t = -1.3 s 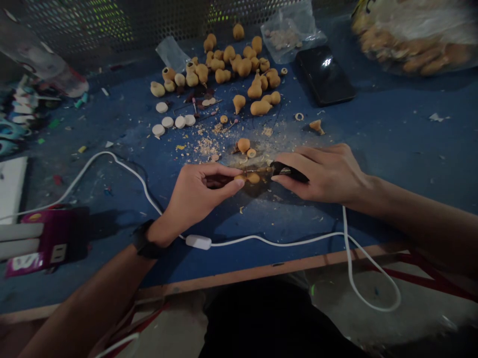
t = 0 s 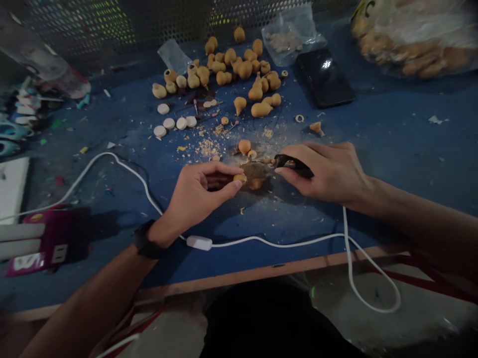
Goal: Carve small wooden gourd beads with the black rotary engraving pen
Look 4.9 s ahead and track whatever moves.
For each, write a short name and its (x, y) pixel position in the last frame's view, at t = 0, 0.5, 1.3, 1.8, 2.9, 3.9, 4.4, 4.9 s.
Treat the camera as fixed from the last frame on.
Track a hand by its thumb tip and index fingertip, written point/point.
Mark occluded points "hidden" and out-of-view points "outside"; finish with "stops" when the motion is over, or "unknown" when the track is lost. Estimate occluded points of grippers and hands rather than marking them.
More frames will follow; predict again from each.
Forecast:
black rotary engraving pen: (293, 164) (297, 164) (300, 164) (295, 180) (290, 188) stops
small tan wooden gourd: (240, 179) (241, 179) (238, 179) (221, 169) (238, 197) stops
left hand: (250, 185)/(243, 176) (250, 185)/(246, 176) (250, 184)/(243, 178) (235, 173)/(225, 167) (246, 206)/(242, 198) (250, 208)/(245, 198) stops
right hand: (277, 166)/(275, 157) (281, 169)/(276, 158) (283, 169)/(278, 159) (280, 185)/(275, 173) (272, 198)/(282, 181) stops

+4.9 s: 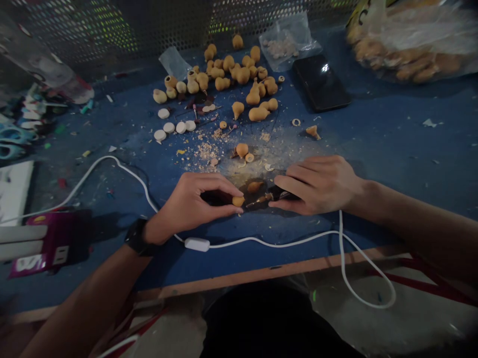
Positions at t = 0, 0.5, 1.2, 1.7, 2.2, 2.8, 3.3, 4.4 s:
black rotary engraving pen: (285, 193) (285, 192) (286, 193) (286, 192) (285, 191) (289, 177) (287, 176) (283, 180)
small tan wooden gourd: (238, 201) (238, 201) (238, 201) (238, 202) (239, 201) (236, 189) stops
left hand: (247, 211)/(242, 202) (246, 210)/(242, 203) (245, 210)/(242, 204) (244, 210)/(243, 205) (240, 208)/(242, 204) (241, 196)/(240, 192) (239, 195)/(237, 187) (240, 197)/(236, 190)
right hand: (268, 203)/(278, 185) (267, 203)/(276, 187) (268, 201)/(278, 185) (268, 203)/(278, 185) (268, 203)/(278, 185) (271, 186)/(273, 169) (269, 185)/(271, 167) (267, 186)/(269, 172)

